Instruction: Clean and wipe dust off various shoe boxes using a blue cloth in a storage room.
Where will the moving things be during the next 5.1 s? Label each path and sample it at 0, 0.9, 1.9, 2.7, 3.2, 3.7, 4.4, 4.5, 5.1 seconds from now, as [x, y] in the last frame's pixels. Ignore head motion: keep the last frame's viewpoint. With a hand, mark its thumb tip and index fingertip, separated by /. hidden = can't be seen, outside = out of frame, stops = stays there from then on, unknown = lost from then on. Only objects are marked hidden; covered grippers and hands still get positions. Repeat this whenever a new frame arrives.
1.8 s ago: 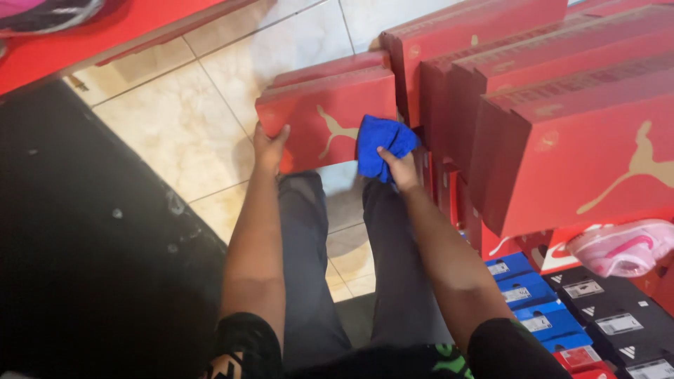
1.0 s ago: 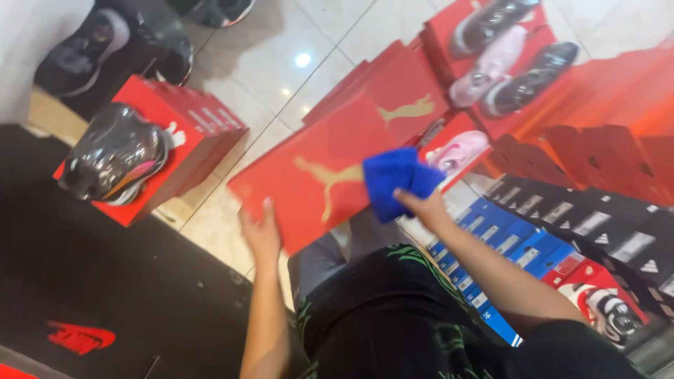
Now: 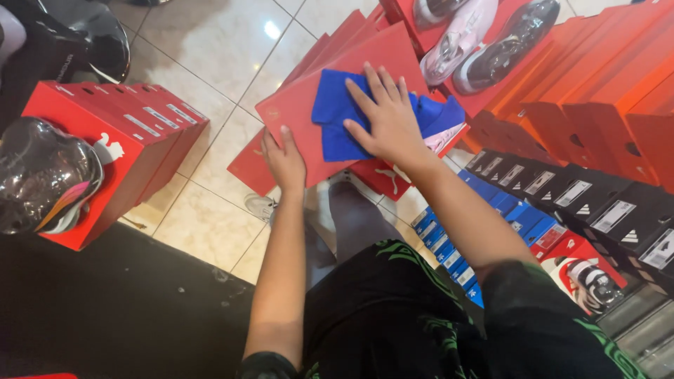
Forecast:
blue cloth: [353, 114] [309, 103] [383, 82] [291, 118] [339, 93] [386, 70] [388, 69] [377, 75] [401, 67]
left hand: [282, 129]/[269, 125] [269, 128]/[274, 130] [271, 126]/[259, 109] [266, 138]/[259, 126] [279, 121]/[253, 116] [281, 124]/[255, 115] [278, 123]/[254, 117] [277, 124]/[254, 115] [282, 123]/[258, 112]
right hand: [345, 121]/[347, 81] [315, 138]/[303, 82] [371, 73]/[392, 29] [299, 155]/[279, 134] [302, 58]/[321, 66] [356, 35]/[368, 39] [368, 25]/[374, 28] [352, 32]/[363, 37] [381, 78]/[382, 40]

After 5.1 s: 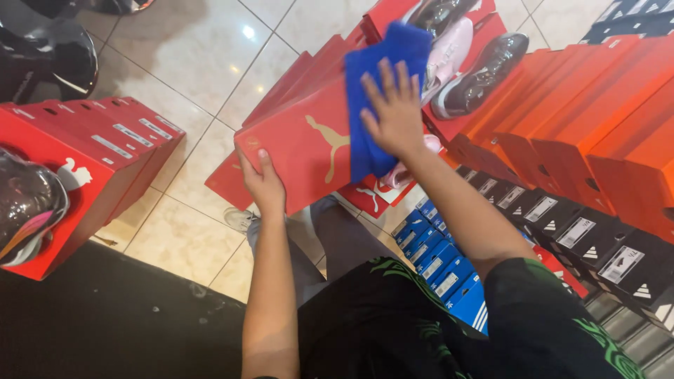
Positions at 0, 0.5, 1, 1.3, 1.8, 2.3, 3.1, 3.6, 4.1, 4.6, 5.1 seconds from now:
blue cloth: [381, 100] [383, 121] [379, 144] [369, 125] [386, 156] [321, 189] [371, 151] [300, 209] [324, 161] [305, 132] [272, 174]
left hand: [263, 151]/[237, 140] [259, 150]/[235, 137] [281, 146]/[237, 139] [286, 147]/[238, 139] [283, 144]/[237, 137] [282, 145]/[239, 136] [277, 153]/[238, 145] [280, 151]/[234, 145] [275, 150]/[236, 144] [359, 170]/[349, 130] [272, 155]/[229, 142]
right hand: [361, 110]/[362, 75] [359, 139]/[367, 106] [376, 114]/[383, 99] [372, 86]/[376, 81] [402, 133]/[409, 126] [348, 167]/[344, 173] [411, 136]/[406, 130] [317, 193]/[327, 187] [315, 190]/[327, 150] [366, 98]/[370, 70] [344, 103]/[362, 69]

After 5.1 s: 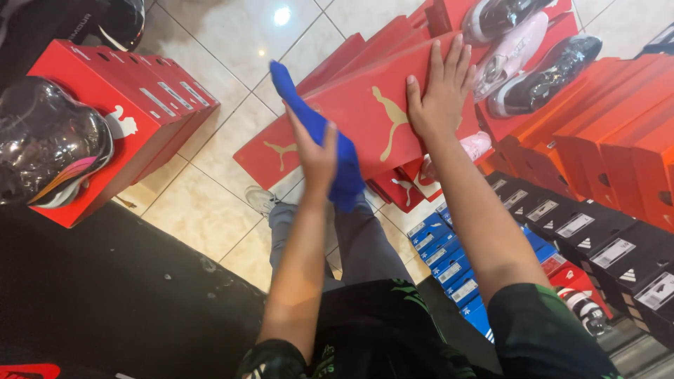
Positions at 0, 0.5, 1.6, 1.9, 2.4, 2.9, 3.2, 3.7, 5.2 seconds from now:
blue cloth: [324, 142] [328, 170] [390, 87] [304, 116] [312, 92] [399, 242] [386, 253] [449, 224] [408, 177]
red Puma shoe box: [381, 111] [382, 108] [398, 107] [396, 106] [426, 98] [424, 168] [408, 177] [431, 192] [398, 147]
left hand: [329, 121]/[285, 103] [329, 165]/[318, 148] [427, 42]/[422, 42] [297, 84]/[304, 78] [312, 116]/[294, 88] [391, 258]/[395, 228] [358, 260]/[359, 228] [446, 237]/[440, 198] [338, 215]/[341, 203]
right hand: [412, 75]/[437, 41] [411, 75]/[436, 42] [429, 79]/[471, 48] [424, 76]/[459, 41] [486, 87]/[539, 66] [526, 195]/[553, 194] [484, 201]/[513, 182] [471, 218]/[455, 187] [386, 204]/[382, 167]

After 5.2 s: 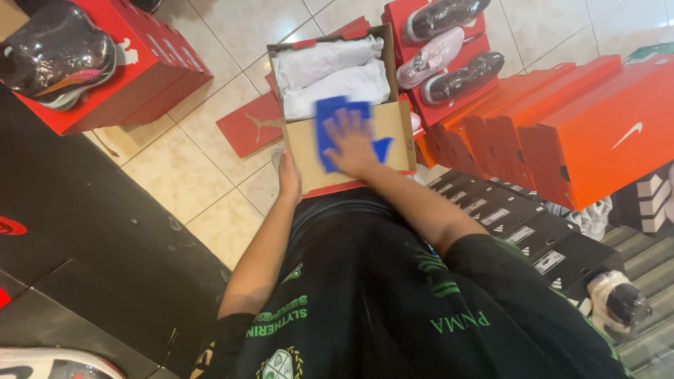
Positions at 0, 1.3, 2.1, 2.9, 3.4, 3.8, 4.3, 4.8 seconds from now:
blue cloth: [345, 132] [339, 146] [376, 128] [320, 138] [330, 133] [388, 124] [409, 123] [389, 123]
red Puma shoe box: [339, 105] [339, 105] [339, 106] [338, 101] [341, 107] [340, 117] [334, 94] [325, 96]
left hand: [286, 149]/[292, 148] [286, 144]/[295, 144] [291, 144]/[297, 145] [281, 139]/[292, 142] [285, 143]/[297, 148] [289, 142]/[312, 147] [286, 107]/[280, 117] [280, 108]/[270, 108]
right hand: [327, 152]/[327, 121] [329, 171]/[319, 144] [365, 148]/[363, 119] [310, 165]/[303, 135] [317, 156]/[310, 130] [394, 130]/[383, 106] [403, 95]/[405, 88] [379, 96]/[377, 101]

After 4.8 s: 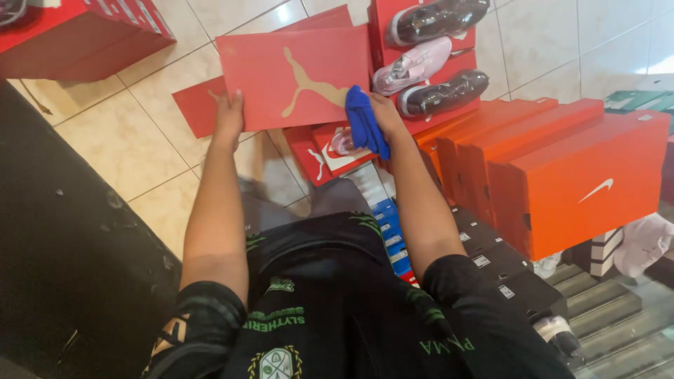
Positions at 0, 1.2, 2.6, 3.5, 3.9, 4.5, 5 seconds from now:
blue cloth: [364, 122] [205, 127] [224, 114] [204, 115] [233, 112] [259, 129] [213, 159]
red Puma shoe box: [295, 79] [135, 114] [124, 104] [155, 85] [158, 81] stops
red Puma shoe box: [200, 107] [200, 107] [218, 109] [219, 119] [228, 126] [238, 131] [172, 150]
left hand: [239, 85]/[229, 83] [115, 137]/[110, 138] [101, 120]/[102, 118] [132, 100]/[131, 100] [156, 121]/[145, 125] [221, 148]/[211, 152] [137, 172]/[126, 166]
right hand: [355, 89]/[354, 95] [190, 109]/[199, 98] [211, 109]/[209, 93] [199, 100]/[198, 82] [235, 94]/[237, 85] [256, 111]/[266, 103] [214, 138]/[226, 121]

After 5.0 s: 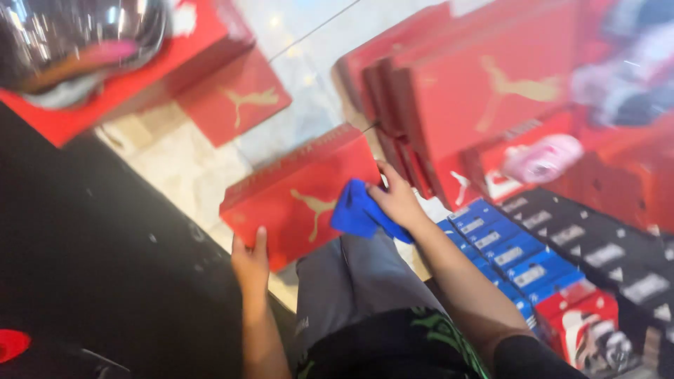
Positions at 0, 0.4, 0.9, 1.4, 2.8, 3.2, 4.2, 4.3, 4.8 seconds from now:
blue cloth: [363, 212] [527, 204] [667, 128] [492, 103] [566, 104] [475, 83] [573, 77] [533, 69] [580, 86]
red Puma shoe box: [303, 200] [459, 163] [543, 101] [535, 100] [519, 93] [511, 94] [513, 101] [522, 97] [515, 104]
left hand: [263, 229]/[246, 222] [392, 170]/[361, 156] [459, 92]/[428, 91] [444, 82]/[425, 55] [443, 81]/[421, 60] [413, 97]/[400, 65] [437, 55]/[422, 45] [429, 50]/[417, 38] [435, 50]/[418, 39]
right hand: [366, 186]/[371, 160] [565, 173]/[566, 154] outside [460, 137]/[464, 92] [530, 131]/[541, 92] [448, 114]/[456, 66] [529, 79]/[574, 42] [489, 83]/[524, 37] [548, 75]/[596, 45]

